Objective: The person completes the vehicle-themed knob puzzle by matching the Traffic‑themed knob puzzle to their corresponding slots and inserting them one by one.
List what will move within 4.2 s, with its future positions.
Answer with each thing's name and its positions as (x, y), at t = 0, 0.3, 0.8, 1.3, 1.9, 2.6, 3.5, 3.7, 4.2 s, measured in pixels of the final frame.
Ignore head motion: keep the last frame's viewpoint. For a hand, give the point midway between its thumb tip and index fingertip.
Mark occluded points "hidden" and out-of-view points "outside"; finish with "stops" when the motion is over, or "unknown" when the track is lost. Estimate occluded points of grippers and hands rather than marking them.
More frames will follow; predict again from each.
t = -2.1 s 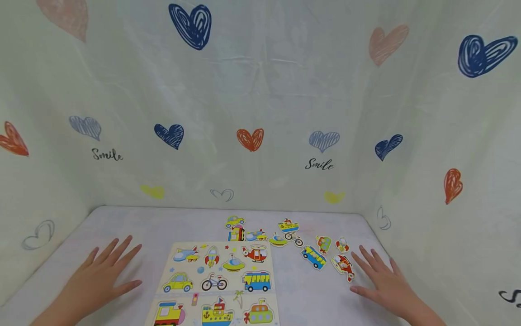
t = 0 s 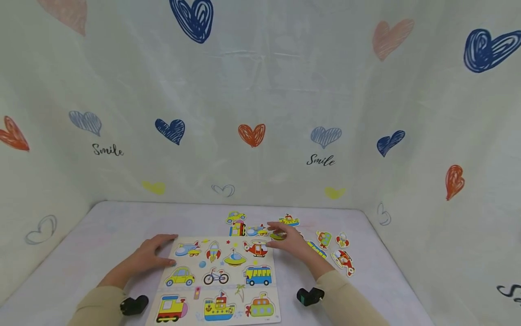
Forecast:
blue and yellow airplane puzzle piece: (256, 231) (256, 231) (256, 231) (255, 231) (255, 230) (245, 226) (209, 240) (202, 242) (190, 246)
right hand: (263, 235) (256, 231) (252, 230) (252, 230) (253, 230) (243, 226) (205, 238) (199, 240) (186, 243)

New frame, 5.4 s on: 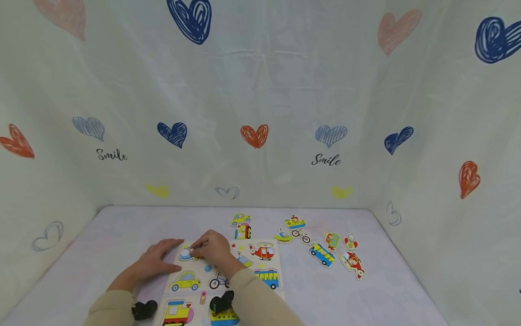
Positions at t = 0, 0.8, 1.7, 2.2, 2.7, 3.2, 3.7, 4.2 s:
right hand: (185, 253) (187, 255) (189, 255) (191, 256) (191, 253) (203, 247) (232, 239) (260, 234)

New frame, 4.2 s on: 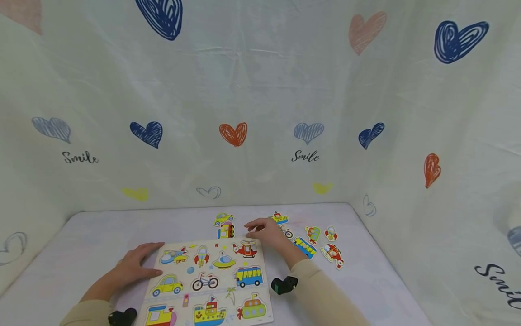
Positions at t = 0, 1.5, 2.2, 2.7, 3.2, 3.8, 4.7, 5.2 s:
red-finned rocket puzzle piece: (331, 235) hidden (330, 234) (330, 234) (330, 234) (323, 232) (292, 233) (273, 238)
right hand: (242, 233) (316, 231) (330, 234) (331, 234) (330, 234) (323, 230) (292, 233) (270, 237)

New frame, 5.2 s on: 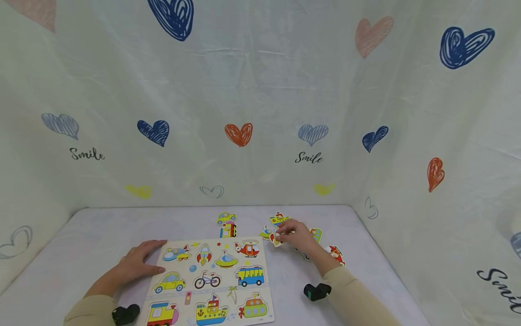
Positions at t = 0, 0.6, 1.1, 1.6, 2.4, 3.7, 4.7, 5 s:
red-finned rocket puzzle piece: (276, 238) (248, 245) (229, 252) (215, 253) (202, 254) stops
right hand: (273, 237) (244, 244) (224, 250) (211, 253) (197, 252) stops

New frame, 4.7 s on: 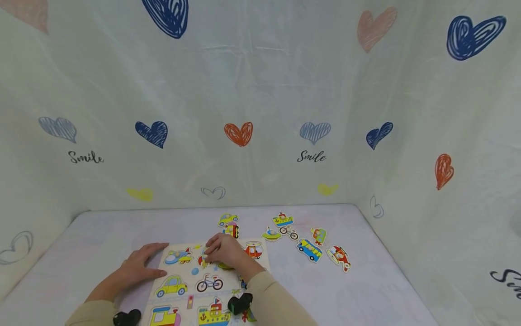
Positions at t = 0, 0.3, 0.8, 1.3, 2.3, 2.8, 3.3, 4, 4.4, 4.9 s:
yellow and blue flying saucer puzzle piece: (272, 235) (272, 235) (272, 235) (272, 234) (271, 234) (271, 233) (271, 234) (268, 234) (260, 237) (241, 244)
right hand: (200, 260) (199, 258) (215, 247) (244, 237) (265, 235) (267, 235) (268, 234) (266, 235) (258, 238) (237, 243)

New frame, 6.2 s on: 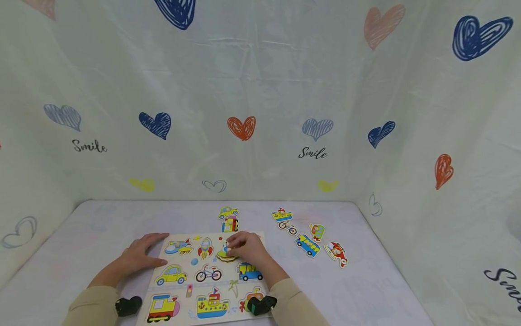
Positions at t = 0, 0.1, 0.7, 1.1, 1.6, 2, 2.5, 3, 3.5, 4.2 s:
right hand: (222, 252) (221, 252) (221, 255) (221, 256) (222, 255) (222, 256) (221, 256) (225, 263) (248, 261) (283, 257)

